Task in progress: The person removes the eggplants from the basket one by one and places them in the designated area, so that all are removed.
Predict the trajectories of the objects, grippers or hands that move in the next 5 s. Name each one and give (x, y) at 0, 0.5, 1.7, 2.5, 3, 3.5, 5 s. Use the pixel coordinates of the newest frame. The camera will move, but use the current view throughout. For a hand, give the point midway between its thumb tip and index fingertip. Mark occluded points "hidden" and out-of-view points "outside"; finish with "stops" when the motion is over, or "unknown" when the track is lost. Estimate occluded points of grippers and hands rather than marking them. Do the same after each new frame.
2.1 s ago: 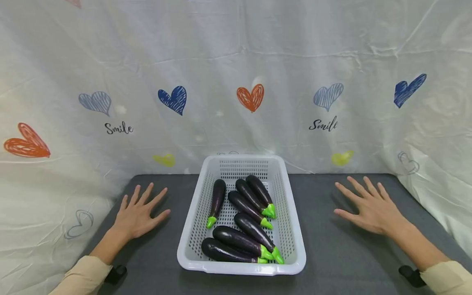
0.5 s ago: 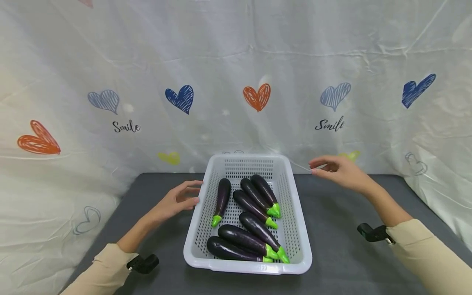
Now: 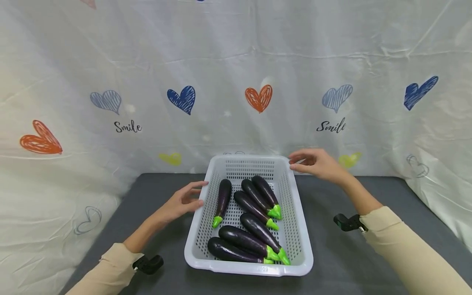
right hand: (290, 163) (275, 160) (240, 160) (225, 175) (220, 179) (216, 183) (216, 185)

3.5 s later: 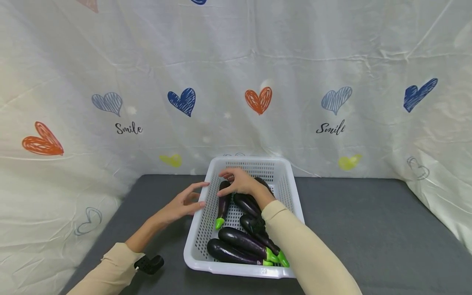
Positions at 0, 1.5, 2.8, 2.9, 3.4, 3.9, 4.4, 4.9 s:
purple eggplant with green stem: (223, 203) (223, 201) (229, 178) (231, 177) (237, 170) (247, 169) (259, 169) (271, 171)
right hand: (216, 185) (216, 186) (225, 159) (226, 158) (232, 151) (244, 150) (255, 149) (268, 151)

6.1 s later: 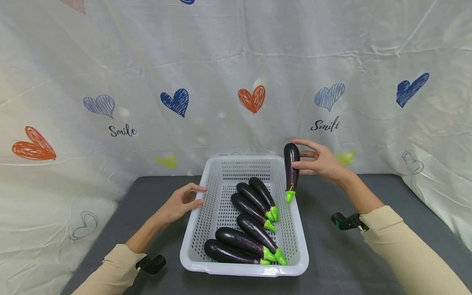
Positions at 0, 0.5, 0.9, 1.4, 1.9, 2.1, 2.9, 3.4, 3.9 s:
purple eggplant with green stem: (292, 170) (300, 170) (308, 174) (314, 184) (315, 192) (316, 193) (316, 193) (306, 194) (306, 194)
right hand: (292, 153) (305, 155) (314, 160) (316, 172) (316, 179) (317, 180) (319, 181) (322, 180) (322, 179)

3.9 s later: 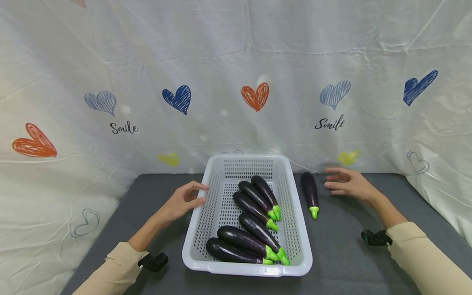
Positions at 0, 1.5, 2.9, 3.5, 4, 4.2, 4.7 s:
right hand: (326, 178) (293, 164) (252, 151) (238, 160) (233, 169) (230, 173) (228, 179)

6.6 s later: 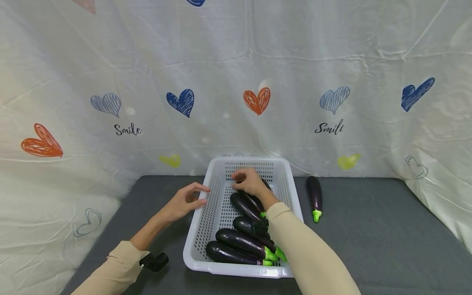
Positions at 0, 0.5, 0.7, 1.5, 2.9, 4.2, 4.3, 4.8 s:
purple eggplant with green stem: (254, 199) (253, 198) (253, 198) (249, 195) (248, 174) (272, 167) (276, 168) (287, 169)
right hand: (230, 183) (232, 185) (233, 186) (233, 180) (237, 163) (264, 153) (266, 153) (280, 153)

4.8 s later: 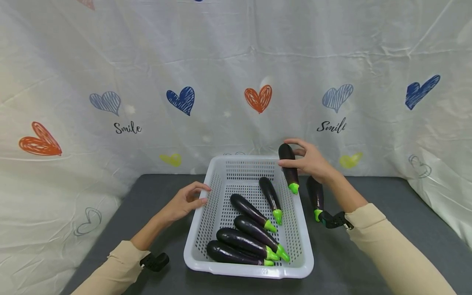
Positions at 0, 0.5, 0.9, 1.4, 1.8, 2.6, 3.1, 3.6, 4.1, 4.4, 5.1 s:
purple eggplant with green stem: (289, 168) (301, 169) (308, 171) (322, 176) (332, 181) (337, 193) (336, 193) (333, 192) (332, 192) (327, 191) (320, 191)
right hand: (282, 152) (295, 153) (304, 156) (318, 159) (327, 165) (332, 179) (331, 180) (327, 179) (327, 179) (331, 175) (323, 163)

